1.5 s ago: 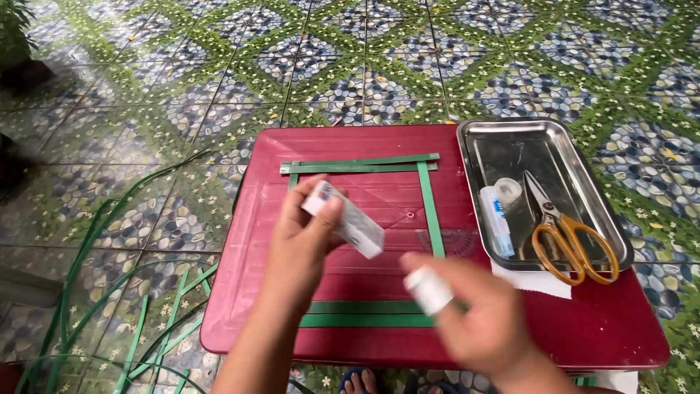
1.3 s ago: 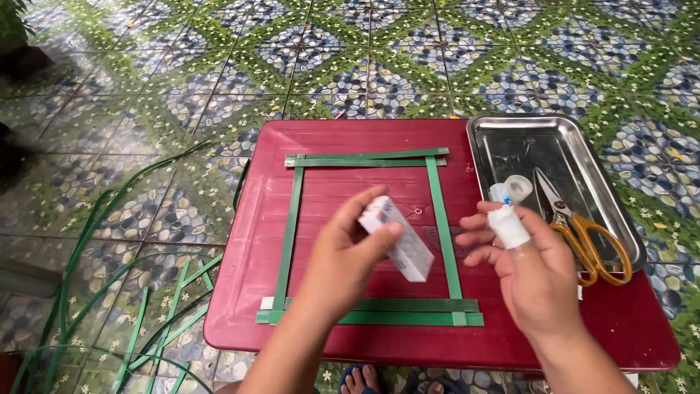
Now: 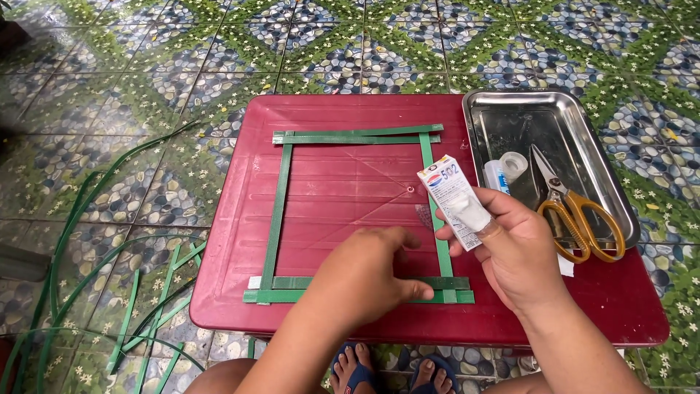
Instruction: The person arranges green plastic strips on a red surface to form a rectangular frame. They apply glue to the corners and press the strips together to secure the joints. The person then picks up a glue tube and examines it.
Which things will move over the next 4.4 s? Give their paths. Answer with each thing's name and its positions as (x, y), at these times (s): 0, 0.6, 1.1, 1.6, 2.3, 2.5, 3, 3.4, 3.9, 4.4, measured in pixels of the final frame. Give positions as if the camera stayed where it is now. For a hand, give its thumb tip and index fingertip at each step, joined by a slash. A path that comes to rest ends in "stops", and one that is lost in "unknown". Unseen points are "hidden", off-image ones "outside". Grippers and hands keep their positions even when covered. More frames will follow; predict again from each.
small white 502 glue box: (454, 202) (452, 204) (452, 204) (452, 204) (452, 204) (452, 203) (451, 203) (453, 203) (440, 214) (430, 230)
left hand: (431, 297)/(412, 247) (420, 304)/(414, 264) (418, 301)/(416, 267) (418, 297)/(415, 266) (418, 297)/(415, 265) (418, 297)/(415, 265) (419, 298)/(415, 265) (418, 297)/(415, 265) (396, 209)/(400, 173) (402, 210)/(417, 179)
right hand: (463, 212)/(451, 192) (462, 214)/(451, 193) (461, 213)/(450, 193) (463, 214)/(450, 192) (462, 213)/(450, 192) (461, 213)/(450, 193) (462, 213)/(451, 192) (461, 212)/(450, 192) (452, 224)/(440, 201) (433, 247)/(422, 217)

